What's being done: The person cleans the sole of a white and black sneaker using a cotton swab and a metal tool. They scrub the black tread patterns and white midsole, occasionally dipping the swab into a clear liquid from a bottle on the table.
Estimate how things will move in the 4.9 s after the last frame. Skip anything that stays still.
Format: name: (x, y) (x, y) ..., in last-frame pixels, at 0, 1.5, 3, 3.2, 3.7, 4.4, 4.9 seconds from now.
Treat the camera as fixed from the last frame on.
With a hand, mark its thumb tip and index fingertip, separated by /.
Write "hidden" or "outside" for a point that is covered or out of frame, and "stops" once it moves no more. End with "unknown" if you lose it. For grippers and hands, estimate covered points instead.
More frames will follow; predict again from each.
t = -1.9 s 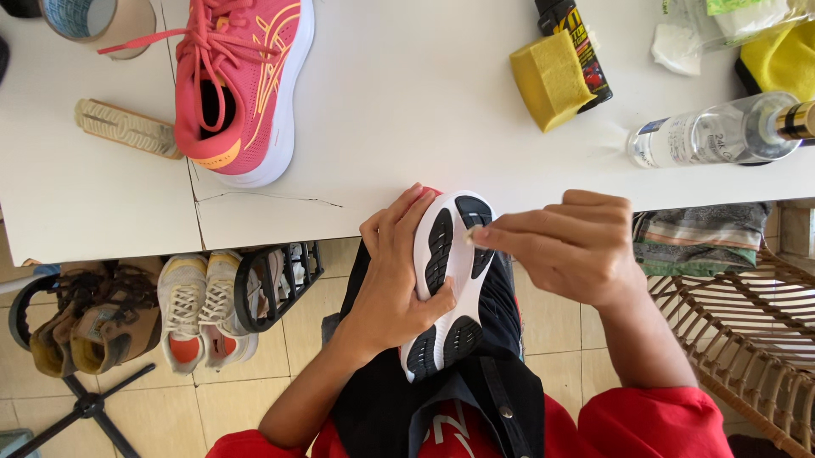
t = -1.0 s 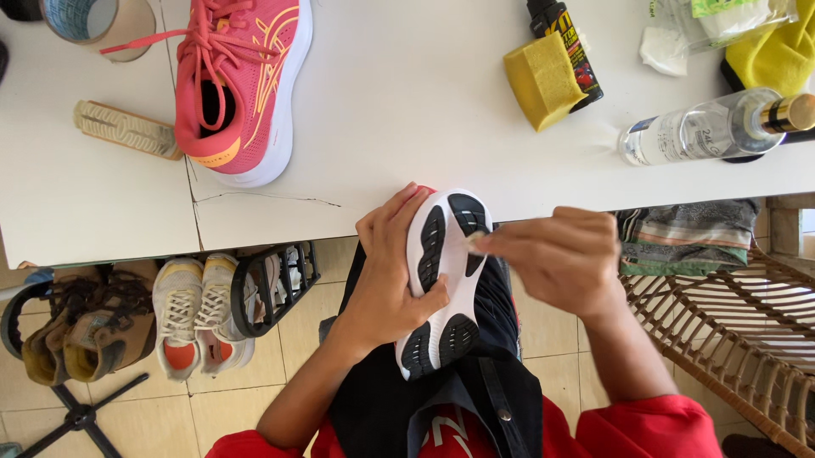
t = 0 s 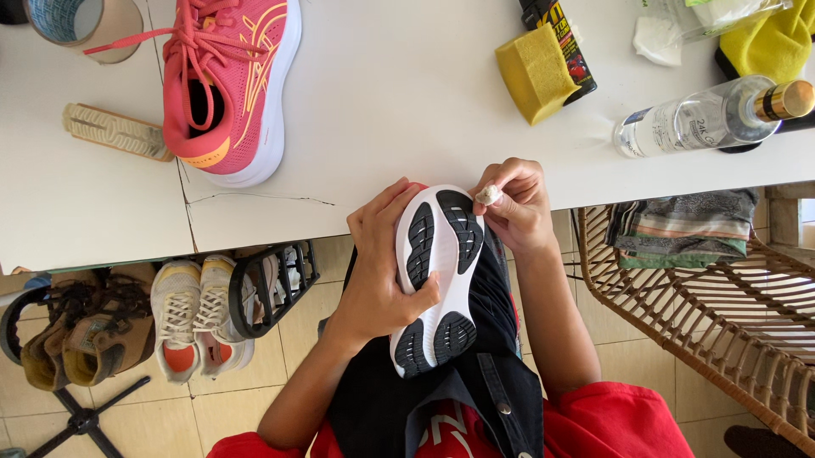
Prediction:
small white cotton swab wad: (488, 196) (485, 222) (499, 197) stops
right hand: (485, 195)/(489, 194) (483, 220)/(487, 221) (514, 273)/(521, 268) (517, 277)/(556, 282) (510, 274)/(556, 284) (512, 265)/(558, 276) (493, 268)/(540, 286)

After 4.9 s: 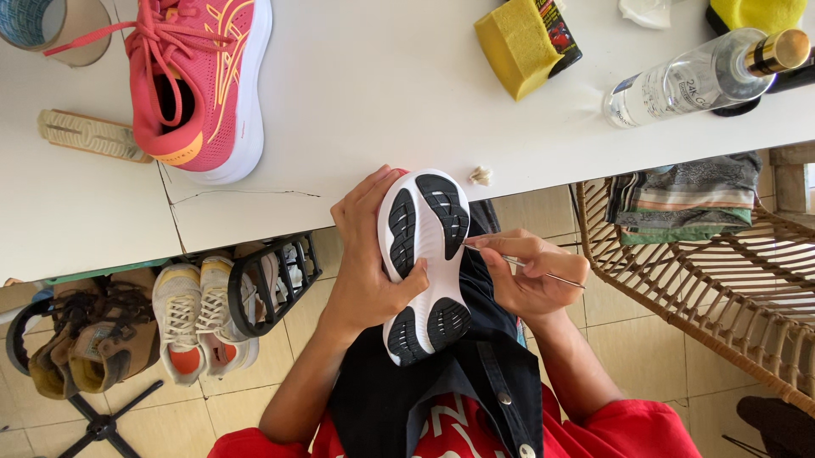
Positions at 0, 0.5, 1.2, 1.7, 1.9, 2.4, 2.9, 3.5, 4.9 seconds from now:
right hand: (479, 250)/(528, 265) (491, 244)/(539, 256) (486, 256)/(524, 272) (487, 246)/(529, 266) (482, 249)/(525, 265) (474, 253)/(518, 269) (490, 240)/(528, 259) (461, 257)/(502, 274) (470, 249)/(495, 266)

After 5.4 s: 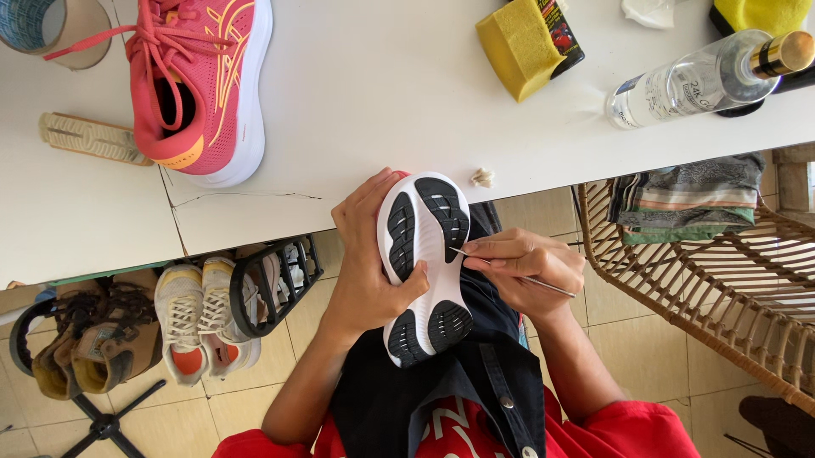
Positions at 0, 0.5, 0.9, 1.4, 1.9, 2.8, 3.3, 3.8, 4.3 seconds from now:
thin metal pick tool: (512, 271) (519, 268) (513, 284) (519, 273) (520, 264) (532, 262) (536, 252) (540, 237) (536, 252)
right hand: (465, 256)/(492, 275) (475, 253)/(506, 265) (468, 255)/(490, 281) (472, 257)/(494, 275) (470, 254)/(504, 263) (482, 237)/(513, 252) (482, 229)/(509, 250) (486, 231)/(516, 239) (482, 231)/(509, 251)

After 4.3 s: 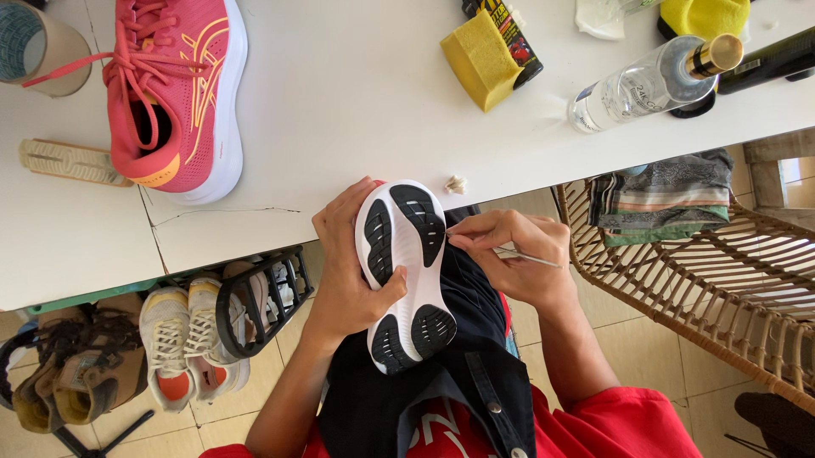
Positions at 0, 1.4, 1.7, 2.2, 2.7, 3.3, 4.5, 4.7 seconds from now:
thin metal pick tool: (504, 251) (507, 240) (506, 233) (502, 248) (494, 271) (485, 273) (446, 264) (445, 264)
right hand: (452, 233)/(478, 251) (452, 233)/(483, 243) (466, 224)/(490, 234) (455, 241)/(483, 252) (439, 259)/(469, 269) (432, 262)/(464, 273) (394, 258)/(423, 266) (393, 261)/(422, 267)

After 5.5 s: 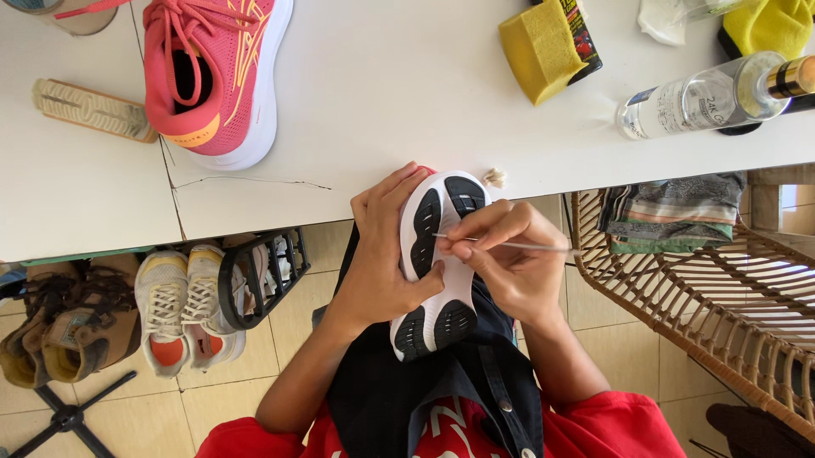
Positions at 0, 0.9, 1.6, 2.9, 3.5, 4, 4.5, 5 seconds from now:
pink sneaker with white and black sole: (438, 265) (438, 263) (438, 265) (439, 264) (438, 264) (440, 266) (440, 266) (400, 241)
thin metal pick tool: (506, 243) (488, 261) (475, 253) (486, 267) (481, 279) (485, 267) (489, 272) (556, 237)
left hand: (437, 271)/(427, 178) (437, 272)/(427, 176) (430, 271)/(423, 176) (438, 274)/(428, 177) (441, 274)/(427, 178) (436, 275)/(428, 178) (439, 274)/(429, 178) (368, 230)/(287, 160)
right hand: (454, 244)/(478, 242) (438, 253)/(468, 259) (413, 256)/(441, 256) (423, 257)/(459, 267) (415, 260)/(445, 272) (425, 260)/(457, 267) (429, 257)/(455, 270) (559, 240)/(532, 249)

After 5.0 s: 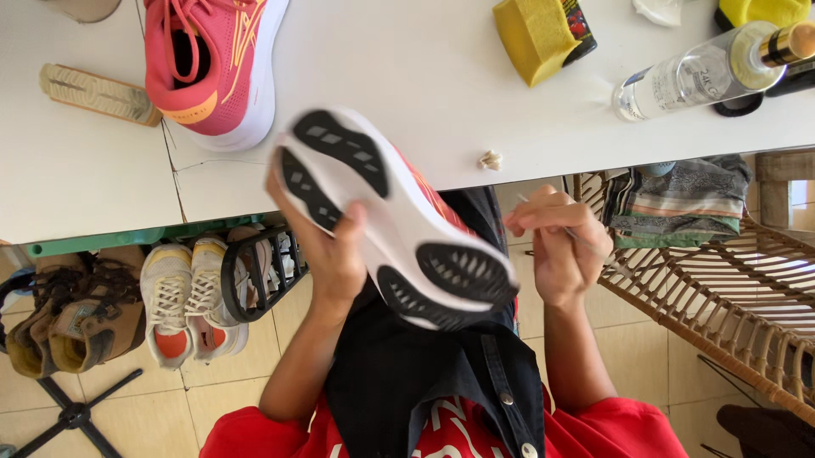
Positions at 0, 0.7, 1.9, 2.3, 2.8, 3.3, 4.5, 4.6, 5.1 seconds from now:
pink sneaker with white and black sole: (392, 219) (365, 169) (394, 243) (395, 238) (398, 228) stops
thin metal pick tool: (548, 215) (510, 228) (499, 199) (480, 189) (475, 206) (475, 202) (478, 192) stops
left hand: (360, 206)/(282, 140) (416, 218)/(433, 186) (406, 224)/(322, 155) (415, 235)/(340, 155) (413, 245)/(354, 159) stops
right hand: (550, 217)/(524, 228) (456, 203)/(482, 187) (519, 193)/(513, 181) (458, 185)/(469, 173) (449, 200)/(482, 207) (444, 198)/(480, 206) (452, 192)/(482, 194) (449, 192)/(481, 196) (456, 185)/(486, 190)

